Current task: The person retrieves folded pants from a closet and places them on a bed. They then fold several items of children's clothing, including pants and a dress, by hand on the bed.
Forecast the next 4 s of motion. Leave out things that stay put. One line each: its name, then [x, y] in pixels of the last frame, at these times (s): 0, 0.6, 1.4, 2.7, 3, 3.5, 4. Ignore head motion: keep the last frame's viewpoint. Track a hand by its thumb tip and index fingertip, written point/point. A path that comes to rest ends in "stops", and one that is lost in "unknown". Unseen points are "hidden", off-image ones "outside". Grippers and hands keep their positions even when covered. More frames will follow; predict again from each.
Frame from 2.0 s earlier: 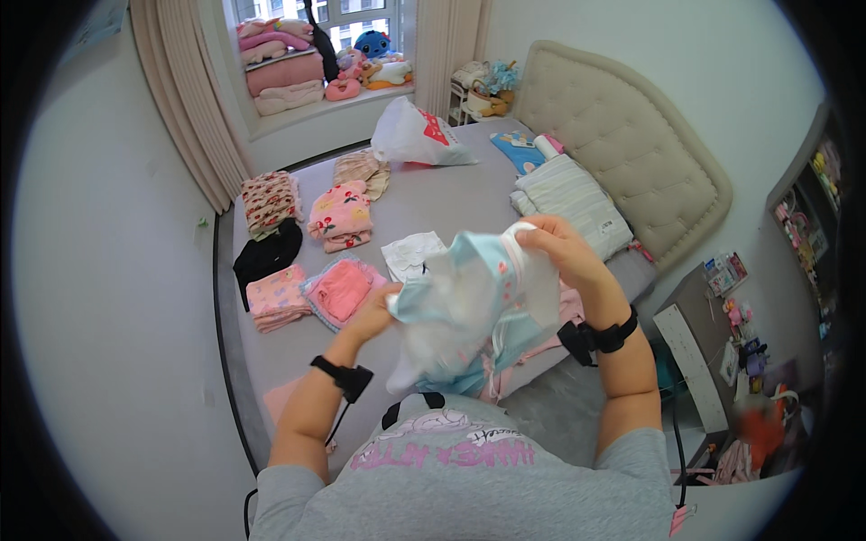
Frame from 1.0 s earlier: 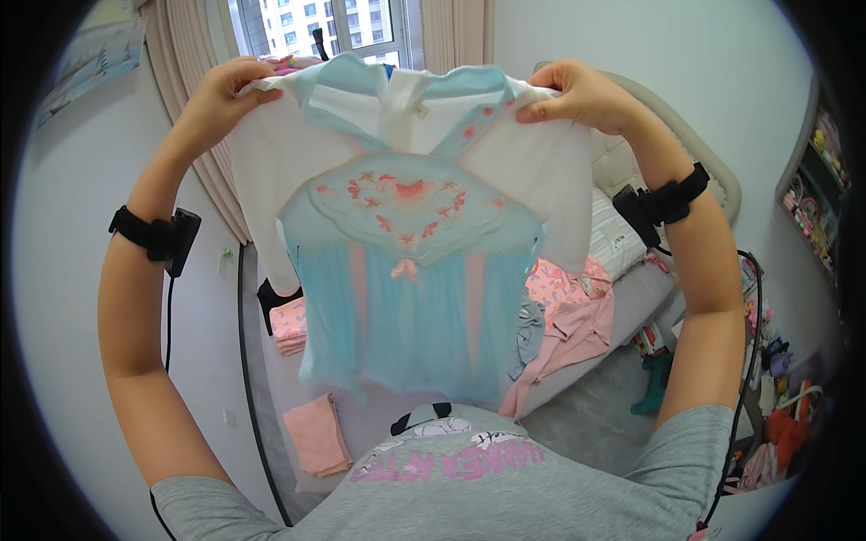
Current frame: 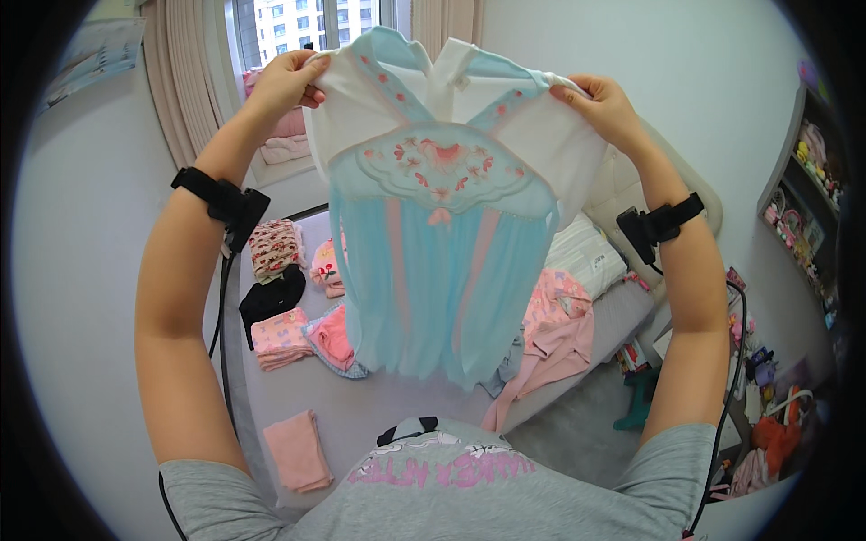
light blue and white child's dress: [440, 223] [420, 268] [412, 372] [412, 382] stops
left hand: [330, 56]/[333, 67] [226, 117]/[244, 119] [371, 339]/[368, 336] [410, 381]/[412, 386] [410, 381]/[411, 386] [410, 375]/[412, 382] [405, 375]/[411, 380]
right hand: [554, 90]/[551, 89] [605, 167]/[587, 163] [443, 318]/[444, 310] [417, 369]/[417, 377] [420, 371]/[419, 379] [418, 373]/[421, 377] [419, 379]/[418, 379]

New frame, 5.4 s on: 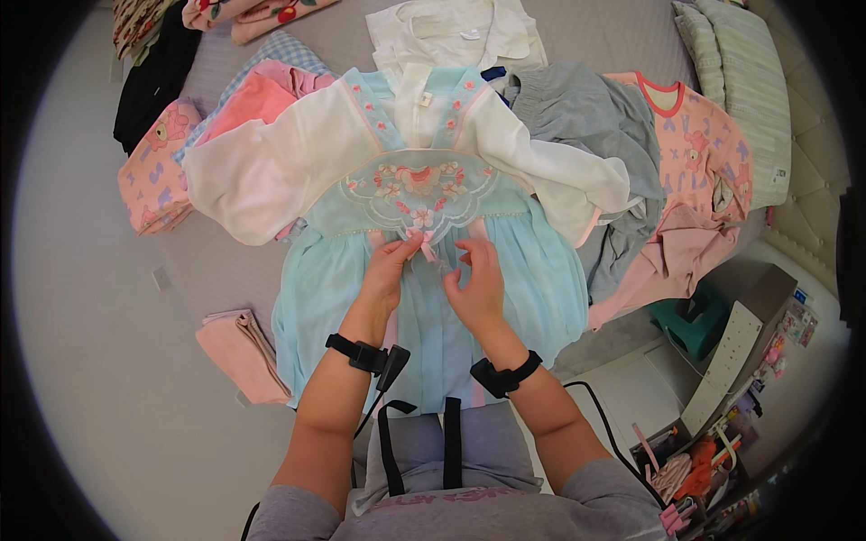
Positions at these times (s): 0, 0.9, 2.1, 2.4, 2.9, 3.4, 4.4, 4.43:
light blue and white child's dress: [426, 254] [422, 251] [422, 251] [425, 252] [426, 253] [424, 253] [427, 334] [425, 348]
left hand: [418, 234]/[427, 240] [419, 242]/[425, 250] [426, 250]/[429, 248] [419, 254]/[424, 252] [406, 280]/[396, 275] [412, 286]/[416, 287] [305, 243]/[298, 216] [303, 261]/[299, 235]
right hand: [452, 267]/[458, 254] [431, 257]/[439, 242] [433, 248]/[434, 245] [443, 236]/[442, 237] [439, 237]/[438, 238] [433, 247]/[435, 244] [516, 217]/[531, 190] [509, 248]/[528, 207]

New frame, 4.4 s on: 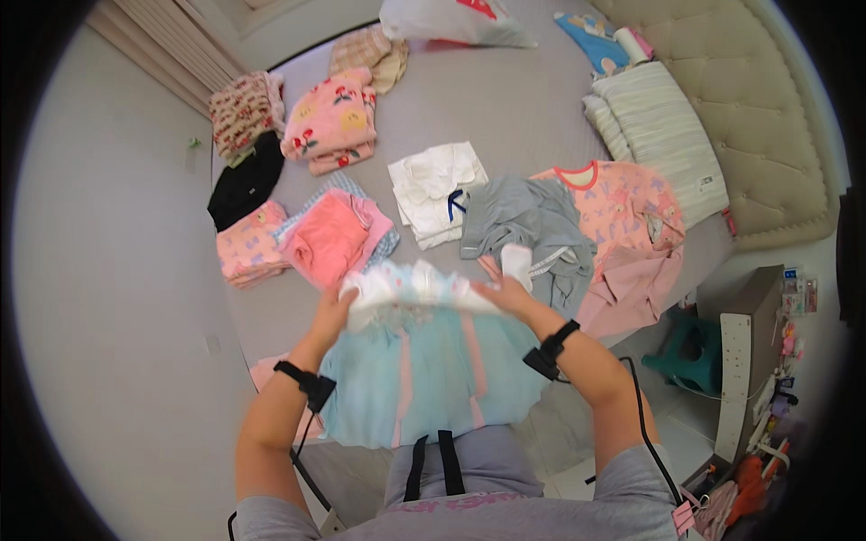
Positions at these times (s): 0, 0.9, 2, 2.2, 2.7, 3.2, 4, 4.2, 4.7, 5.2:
light blue and white child's dress: [426, 354] [722, 268] [457, 276] [453, 288] [469, 268] [473, 263] [465, 247] [457, 241] [448, 242] [436, 246]

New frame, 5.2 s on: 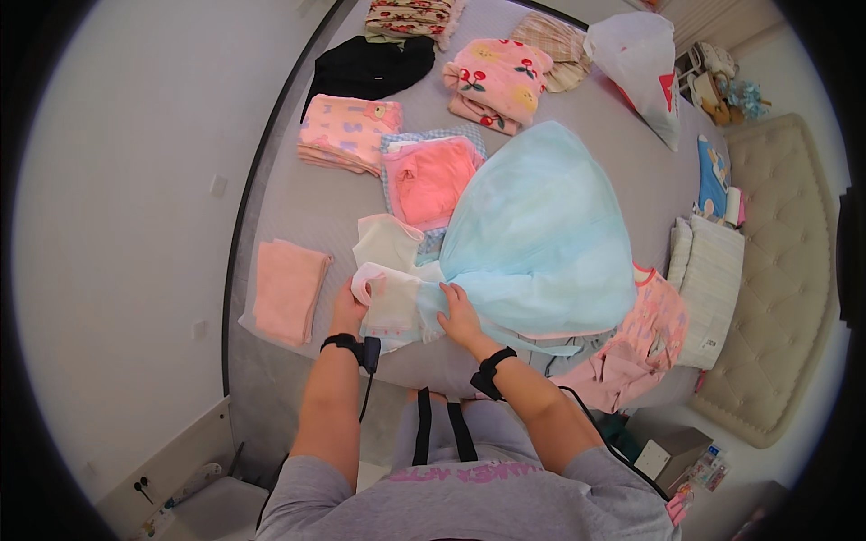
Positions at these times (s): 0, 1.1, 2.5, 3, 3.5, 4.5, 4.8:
light blue and white child's dress: [514, 250] [541, 266] hidden outside hidden hidden [748, 507]
left hand: [349, 275]/[358, 272] [418, 356]/[415, 350] unknown
right hand: [441, 311]/[445, 282] [456, 294]/[450, 303] unknown

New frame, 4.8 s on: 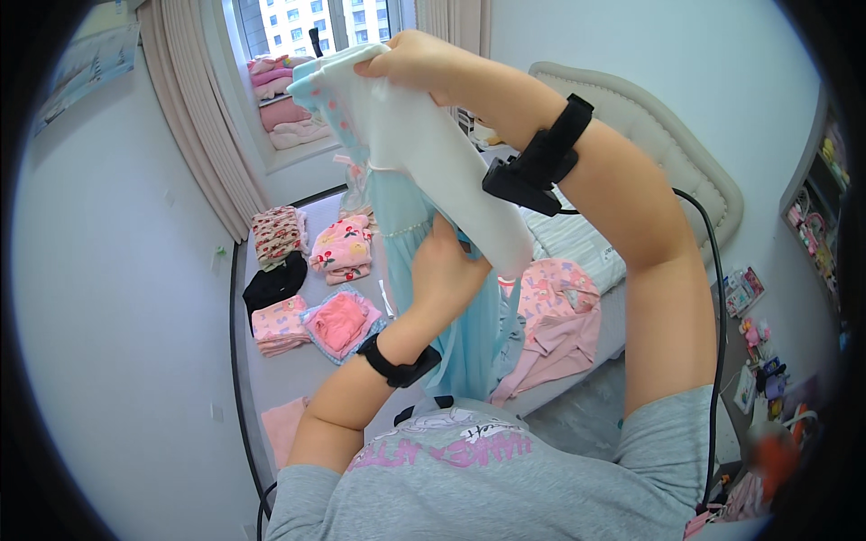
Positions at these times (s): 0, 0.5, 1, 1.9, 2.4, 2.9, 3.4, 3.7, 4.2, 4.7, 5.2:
light blue and white child's dress: [426, 216] [408, 211] [410, 218] [426, 250] [439, 251] [393, 278] [342, 297] [337, 295] [250, 271] [371, 356] [402, 374]
left hand: [492, 245]/[458, 212] [470, 233]/[453, 202] [409, 254]/[408, 250] [417, 274]/[424, 264] [410, 331]/[412, 307] [296, 331]/[308, 319] [280, 312]/[289, 303] [271, 337]/[279, 327] [199, 319]/[203, 306] [413, 400]/[415, 386] [450, 397]/[449, 395]
right hand: [357, 72]/[369, 76] [368, 71]/[370, 80] [392, 75]/[391, 83] [393, 86]/[385, 94] [439, 96]/[429, 108] [474, 200]/[461, 208] [408, 226]/[407, 230] [367, 210]/[371, 211] [315, 168]/[308, 165] [489, 318]/[487, 319] [508, 342]/[512, 347]

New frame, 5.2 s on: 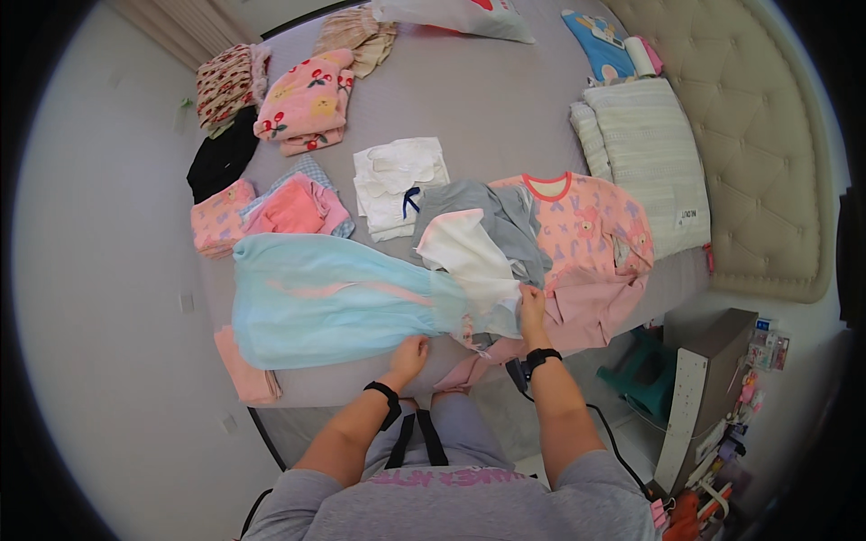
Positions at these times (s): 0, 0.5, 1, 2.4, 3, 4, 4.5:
light blue and white child's dress: [372, 295] [373, 297] [360, 304] [314, 300] [319, 300] [353, 318] [351, 319]
left hand: [426, 346]/[426, 340] [440, 283]/[443, 283] [410, 306]/[415, 315] [323, 324]/[328, 328] [372, 327]/[364, 309] [319, 346]/[311, 349] [324, 335]/[320, 325]
right hand: [520, 284]/[523, 286] [482, 293]/[481, 280] [499, 314]/[491, 296] [384, 343]/[389, 327] [414, 315]/[426, 306] [402, 333]/[415, 324] [372, 331]/[383, 324]

